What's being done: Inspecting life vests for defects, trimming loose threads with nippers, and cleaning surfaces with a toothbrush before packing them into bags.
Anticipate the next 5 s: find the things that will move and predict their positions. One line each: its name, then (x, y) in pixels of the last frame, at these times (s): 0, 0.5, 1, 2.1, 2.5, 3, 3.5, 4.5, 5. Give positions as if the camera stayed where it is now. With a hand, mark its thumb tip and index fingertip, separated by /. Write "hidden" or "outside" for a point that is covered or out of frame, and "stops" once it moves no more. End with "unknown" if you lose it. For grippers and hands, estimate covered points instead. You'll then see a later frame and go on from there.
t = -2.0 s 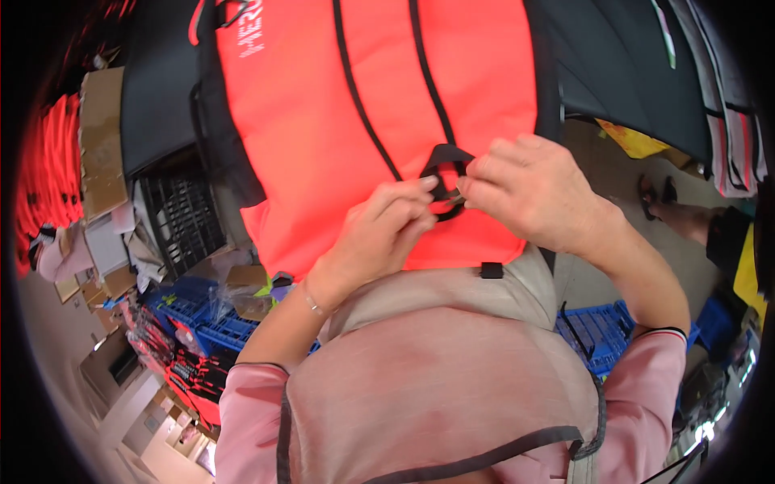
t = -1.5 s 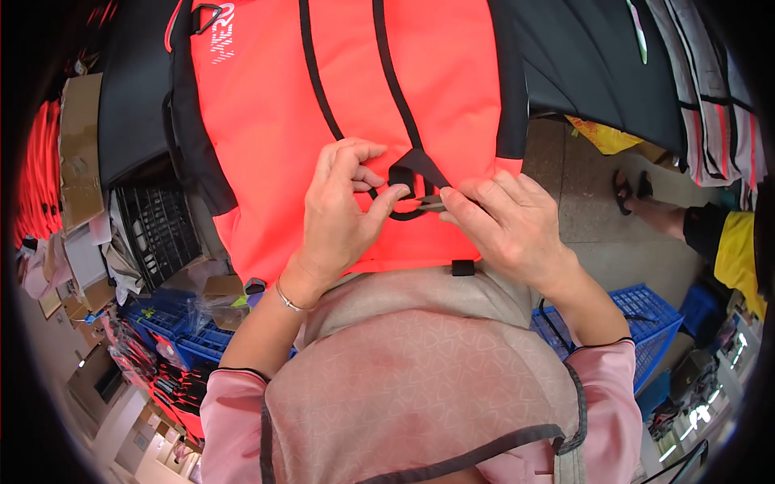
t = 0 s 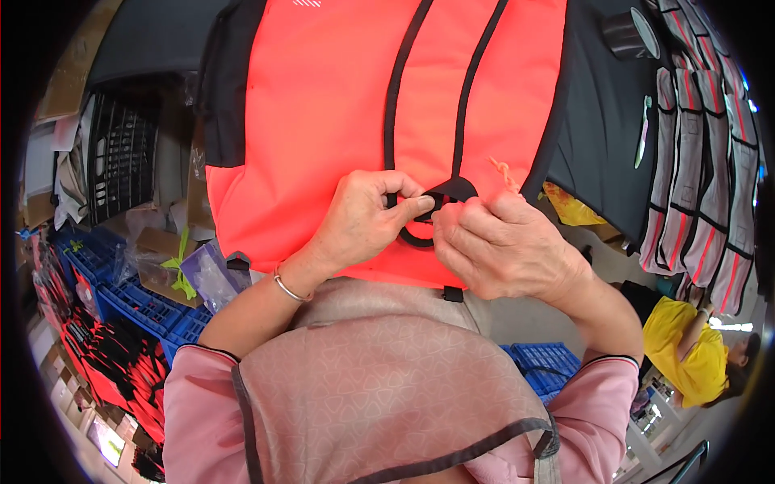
neon red and black backpack: (390, 91) (389, 86) (386, 90) (390, 88) (389, 93) (403, 96) stops
black thread nippers with orange cord: (434, 219) (440, 223) (431, 221) (467, 276) (484, 243) (451, 253) (495, 270) (487, 247) (525, 252)
left hand: (426, 200)/(422, 205) (426, 205)/(417, 210) (427, 207)/(420, 211) (435, 197)/(429, 205) (438, 196)/(433, 203) (459, 205)/(460, 206) (456, 200)/(458, 202) (456, 204)/(456, 205) (448, 204)/(448, 202)
right hand: (464, 239)/(454, 227) (471, 235)/(473, 227) (463, 240)/(464, 233) (452, 273)/(453, 248) (480, 232)/(481, 224) (458, 234)/(467, 233) (451, 284)/(475, 261) (480, 249)/(498, 253) (511, 251)/(530, 248)

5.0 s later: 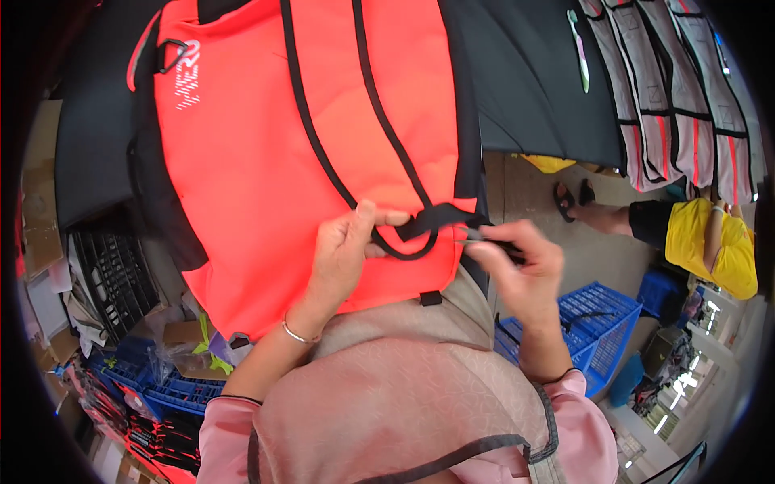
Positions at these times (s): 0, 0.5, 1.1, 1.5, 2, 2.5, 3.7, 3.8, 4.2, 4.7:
neon red and black backpack: (312, 139) (294, 124) (334, 121) (350, 122) (338, 119) (332, 118) (343, 120) (353, 124) (339, 117) (300, 124)
black thread nippers with orange cord: (487, 240) (394, 91) (463, 58) outside outside outside hidden hidden hidden (415, 24)
left hand: (396, 220)/(397, 217) (411, 292)/(424, 267) (332, 49)/(324, 10) outside (285, 20)/outside (293, 57)/(323, 33) (280, 54)/(284, 48) (280, 42)/(282, 31) unknown
right hand: (471, 245)/(491, 234) (380, 95)/(408, 58) (438, 58)/(448, 47) outside outside outside outside outside (356, 20)/outside (352, 30)/(357, 10)

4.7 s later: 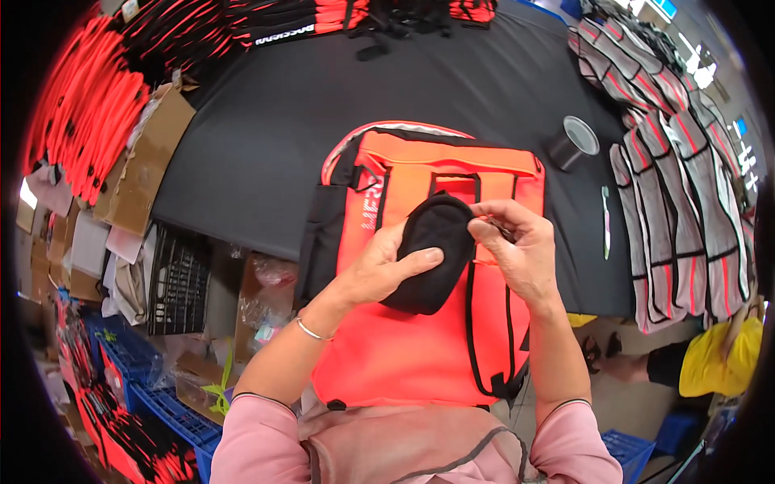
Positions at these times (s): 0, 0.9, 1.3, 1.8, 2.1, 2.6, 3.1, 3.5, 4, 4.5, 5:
neon red and black backpack: (426, 269) (436, 268) (435, 269) (433, 267) (433, 265) (432, 274) (420, 291) (416, 298) (421, 294) (430, 291) (430, 281)
black thread nippers with orange cord: (499, 227) (474, 301) (467, 302) (467, 300) (465, 299) (459, 315) (427, 347) (410, 328) (414, 309) (405, 290) (408, 378)
left hand: (442, 257)/(451, 231) (439, 307)/(441, 290) (438, 309)/(440, 293) (432, 312)/(435, 296) (432, 310)/(435, 293) (427, 337)/(426, 320) (361, 403)/(327, 365) (364, 418)/(363, 393) (390, 419)/(375, 393) (407, 370)/(413, 367) (385, 320)/(408, 329)
right hand: (467, 224)/(471, 210) (469, 311)/(477, 293) (463, 310)/(472, 298) (460, 310)/(465, 297) (461, 308)/(466, 293) (458, 315)/(464, 308) (404, 351)/(415, 332) (392, 331)/(398, 312) (397, 311)/(405, 293) (383, 301)/(397, 279) (422, 369)/(406, 353)

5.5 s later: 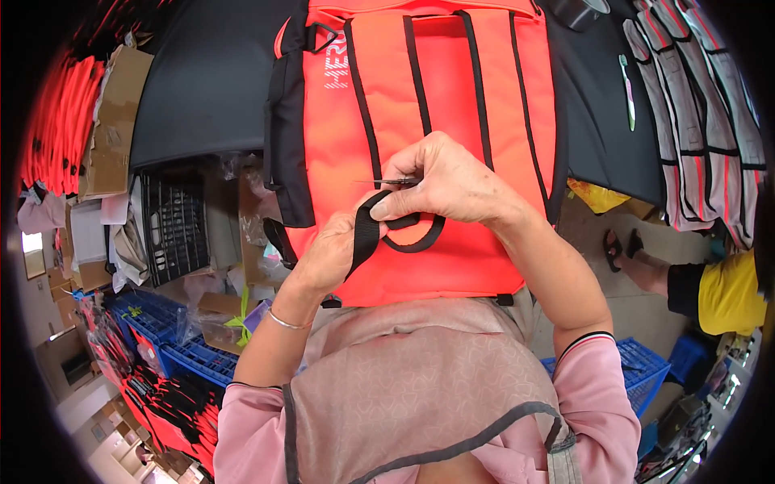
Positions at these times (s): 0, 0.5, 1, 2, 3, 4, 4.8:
neon red and black backpack: (424, 139) (420, 147) (423, 142) (424, 147) (415, 132) (410, 134) (430, 124)
black thread nippers with orange cord: (400, 181) (458, 275) (456, 234) (455, 180) (390, 177) (296, 133) outside
left hand: (383, 223)/(400, 207) (415, 253)/(420, 239) (421, 252)/(425, 235) (425, 265)/(405, 265) (284, 124)/(297, 134) (346, 228)/(323, 213) (319, 24)/(325, 7)
right hand: (381, 216)/(396, 209) (468, 288)/(436, 260) (463, 251)/(475, 227) (430, 185)/(441, 155) (375, 187)/(383, 183) (300, 146)/(320, 144) outside

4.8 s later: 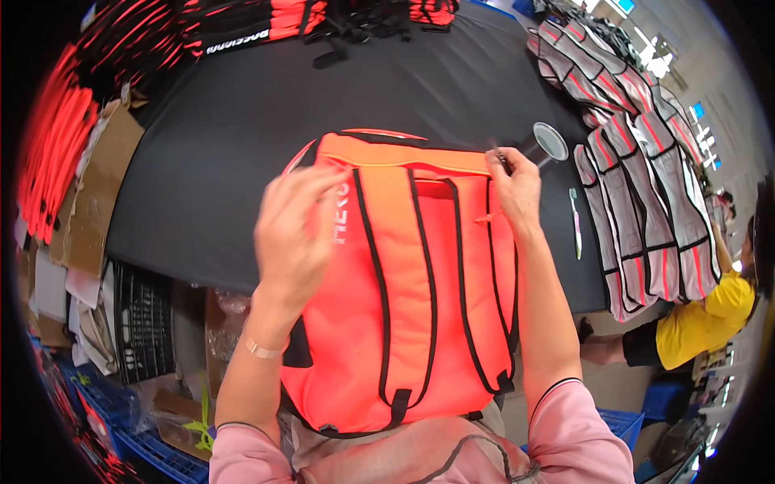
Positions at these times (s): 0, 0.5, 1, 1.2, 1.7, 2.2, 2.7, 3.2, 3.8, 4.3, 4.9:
neon red and black backpack: (406, 281) (390, 279) (380, 277) stops
black thread nippers with orange cord: (503, 160) (497, 150) (492, 144) (508, 171) stops
white and green toothbrush: (576, 224) (576, 224) (576, 224) (576, 224) (579, 200) (560, 156) (565, 155) (562, 160) (543, 160) (548, 187) (492, 187)
left hand: (332, 198)/(336, 177) (445, 251)/(431, 192) (419, 277)/(422, 227) (419, 276)/(421, 227) (421, 273)/(419, 226) (424, 273)/(423, 225) unknown
right hand: (483, 159)/(487, 157) (451, 169)/(469, 150) (470, 152)/(475, 150) (497, 183)/(504, 167) (575, 219)/(578, 216) (563, 163)/(560, 160) (569, 167)/(567, 165) (565, 174)/(562, 170) (549, 181)/(547, 171) (551, 208)/(551, 198) (510, 198)/(511, 190)

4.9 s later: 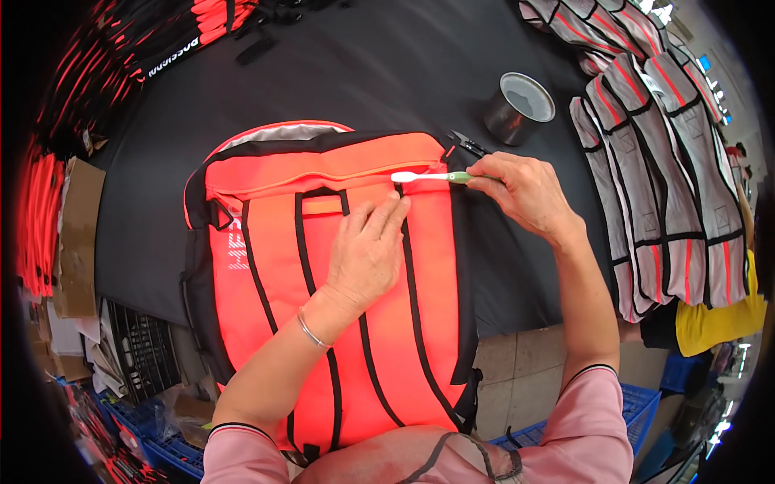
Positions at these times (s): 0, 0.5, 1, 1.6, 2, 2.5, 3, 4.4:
white and green toothbrush: (442, 177) (437, 174) (426, 169) (378, 179) (404, 150) (334, 186) (318, 185) (566, 201)
left hand: (395, 238)/(404, 199) (400, 249)/(409, 215) (401, 254)/(410, 219) (402, 256)/(408, 224) (319, 280)/(299, 233) (318, 280)/(305, 235) (320, 279)/(307, 234) (307, 279)/(297, 234)
right hand: (478, 183)/(480, 171) (472, 171)/(479, 167) (465, 170)/(466, 161) (416, 177)/(425, 170) (443, 157)/(446, 154) (364, 179)/(372, 171) (354, 183)/(362, 172) (545, 184)/(545, 169)

